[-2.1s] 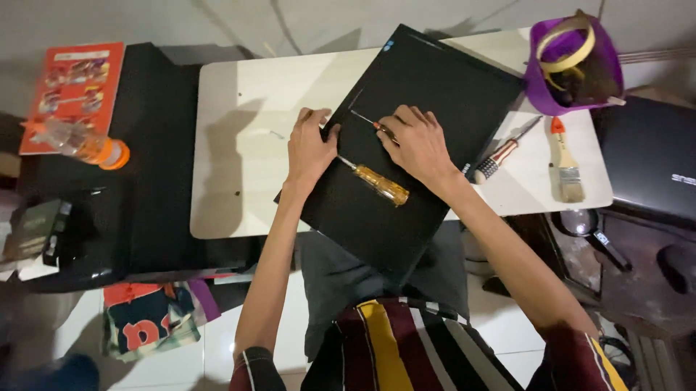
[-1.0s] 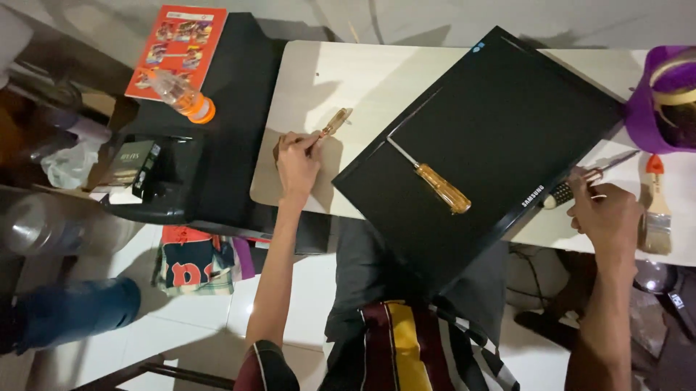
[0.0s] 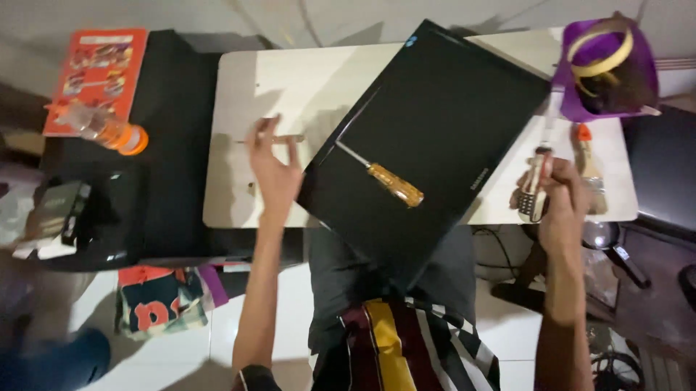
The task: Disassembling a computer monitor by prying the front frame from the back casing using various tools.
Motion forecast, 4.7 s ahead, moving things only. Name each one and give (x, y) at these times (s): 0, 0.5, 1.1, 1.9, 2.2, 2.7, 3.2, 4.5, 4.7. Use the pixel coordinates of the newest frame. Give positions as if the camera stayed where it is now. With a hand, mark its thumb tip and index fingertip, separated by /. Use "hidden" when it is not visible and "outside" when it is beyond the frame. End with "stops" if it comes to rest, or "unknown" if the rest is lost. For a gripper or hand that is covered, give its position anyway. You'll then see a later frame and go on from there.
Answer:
flag-patterned screwdriver handle: (535, 187) (486, 193) (485, 216) (554, 219) (550, 224) (529, 248) (519, 251) (561, 174) (622, 171)
silver metal screwdriver shaft: (550, 119) (460, 131) (467, 150) (486, 197) (483, 202) (468, 231) (445, 218) (480, 216) (476, 215)
left hand: (288, 140)/(281, 116) (479, 158)/(467, 143) (483, 154)/(488, 154) (478, 206)/(486, 188) (478, 209)/(482, 198) (472, 232)/(465, 231) (438, 218)/(433, 219) (466, 223)/(476, 215) (462, 218)/(473, 212)
right hand: (547, 178)/(536, 179) (478, 192)/(482, 178) (471, 214)/(481, 193) (526, 219)/(531, 191) (524, 227)/(524, 198) (510, 261)/(497, 237) (518, 264)/(499, 234) (551, 179)/(568, 159) (612, 174)/(632, 162)

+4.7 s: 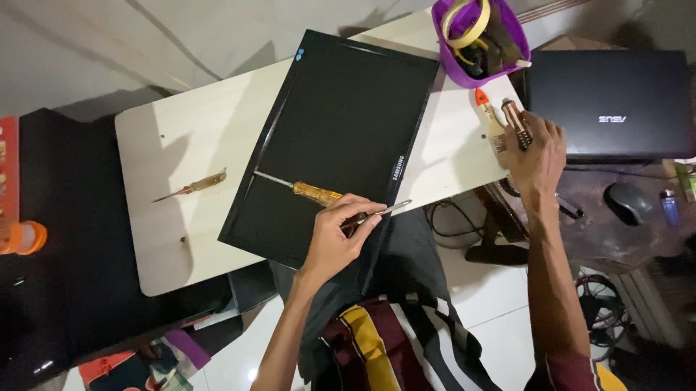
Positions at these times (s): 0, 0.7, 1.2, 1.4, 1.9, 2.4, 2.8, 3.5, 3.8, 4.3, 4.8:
silver metal screwdriver shaft: (386, 211) (379, 225) (386, 236) (383, 232) (359, 234) (405, 243) (385, 242) (356, 228) (326, 213) (320, 209) (309, 118)
left hand: (379, 216)/(386, 207) (392, 226)/(401, 206) (397, 241)/(392, 218) (394, 236)/(392, 220) (357, 223)/(355, 221) (410, 237)/(409, 232) (386, 234)/(385, 230) (376, 224)/(371, 218) (327, 208)/(322, 196) (281, 198)/(290, 197) (253, 137)/(238, 136)
right hand: (510, 129)/(522, 113) (402, 232)/(391, 222) (403, 244)/(401, 237) (404, 250)/(402, 238) (486, 218)/(485, 214) (511, 178)/(513, 177) (528, 156)/(528, 151) (379, 234)/(369, 226) (349, 218)/(340, 210) (347, 210)/(339, 204) (323, 120)/(322, 117)

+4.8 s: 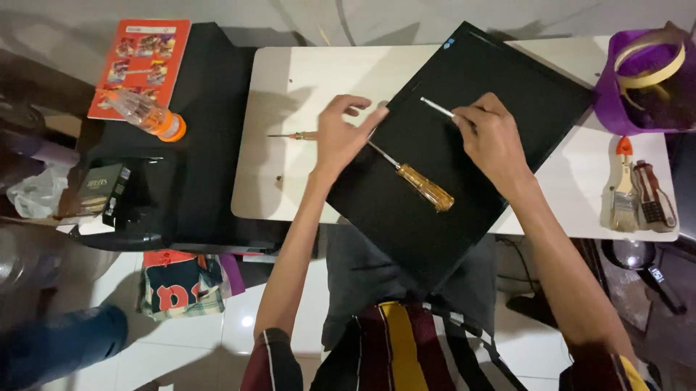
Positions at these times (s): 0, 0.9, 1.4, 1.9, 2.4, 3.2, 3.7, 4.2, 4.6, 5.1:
silver metal screwdriver shaft: (442, 110) (436, 93) (434, 94) (431, 89) (446, 95) stops
large amber-handled screwdriver: (415, 179) (415, 179) (415, 179) (415, 179) (409, 173) (396, 173) (405, 160) (400, 169) stops
left hand: (387, 110)/(371, 105) (401, 102)/(393, 99) (410, 93)/(401, 92) (408, 92)/(399, 94) (368, 150)/(356, 140) (356, 154)/(348, 152) stops
right hand: (456, 116)/(455, 113) (449, 94)/(444, 95) (444, 100)/(443, 99) (440, 89)/(439, 91) (403, 180)/(413, 160) (390, 180)/(389, 166) (409, 170)/(396, 159) (390, 182)/(386, 168) (395, 179)/(396, 173) (391, 168)/(387, 154)

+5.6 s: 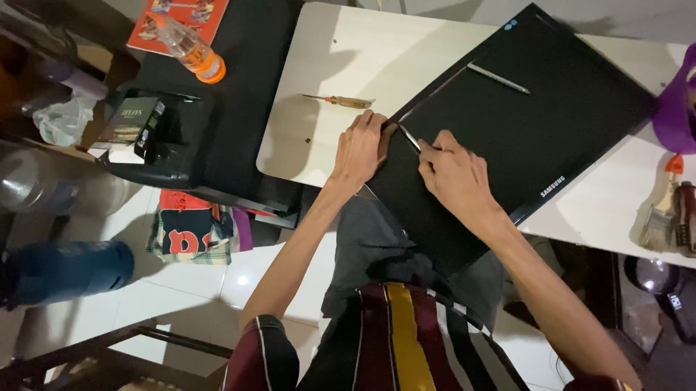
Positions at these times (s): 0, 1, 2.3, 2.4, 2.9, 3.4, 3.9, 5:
large amber-handled screwdriver: (430, 161) (428, 155) (422, 161) (421, 160) (418, 165) (417, 165) (422, 163) (410, 172)
left hand: (393, 127)/(384, 126) (391, 128)/(386, 125) (383, 135)/(375, 134) (382, 134)/(375, 136) (382, 136)/(373, 135) (384, 137)/(376, 133) (381, 141)/(375, 132) (378, 140)/(372, 136)
right hand: (424, 160)/(422, 159) (417, 155)/(422, 152) (416, 165)/(413, 152) (418, 163)/(414, 150) (409, 155)/(412, 155) (411, 166)/(406, 151) (419, 177)/(414, 163) (414, 187)/(402, 163)

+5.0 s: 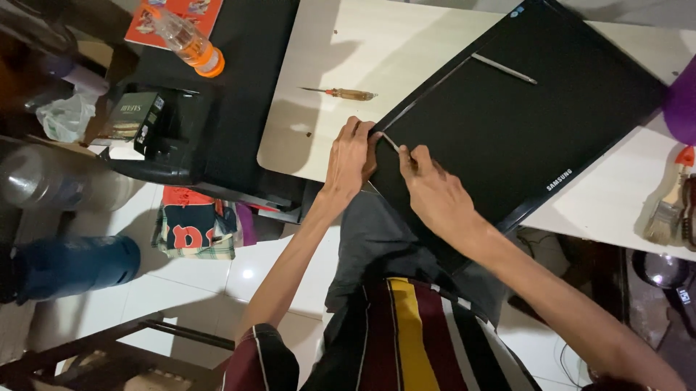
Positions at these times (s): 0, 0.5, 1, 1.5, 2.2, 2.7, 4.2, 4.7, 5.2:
large amber-handled screwdriver: (413, 165) (413, 162) (413, 161) (416, 161) (422, 149) (421, 155) (415, 161) stops
right hand: (416, 180)/(404, 156) (417, 171)/(404, 156) (415, 175)/(405, 155) (414, 172)/(405, 160) (430, 158)/(411, 145) (425, 165)/(406, 150) (407, 165)/(406, 161) stops

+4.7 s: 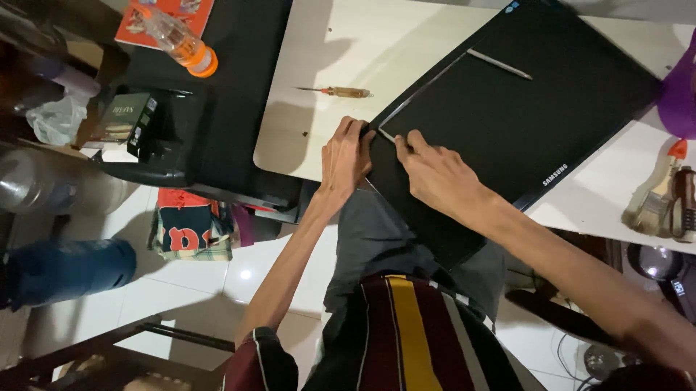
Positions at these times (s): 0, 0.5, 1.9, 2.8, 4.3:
left hand: (373, 131)/(368, 127) (373, 131)/(367, 128) (368, 137)/(359, 134) (379, 135)/(368, 123) (383, 170)/(342, 153)

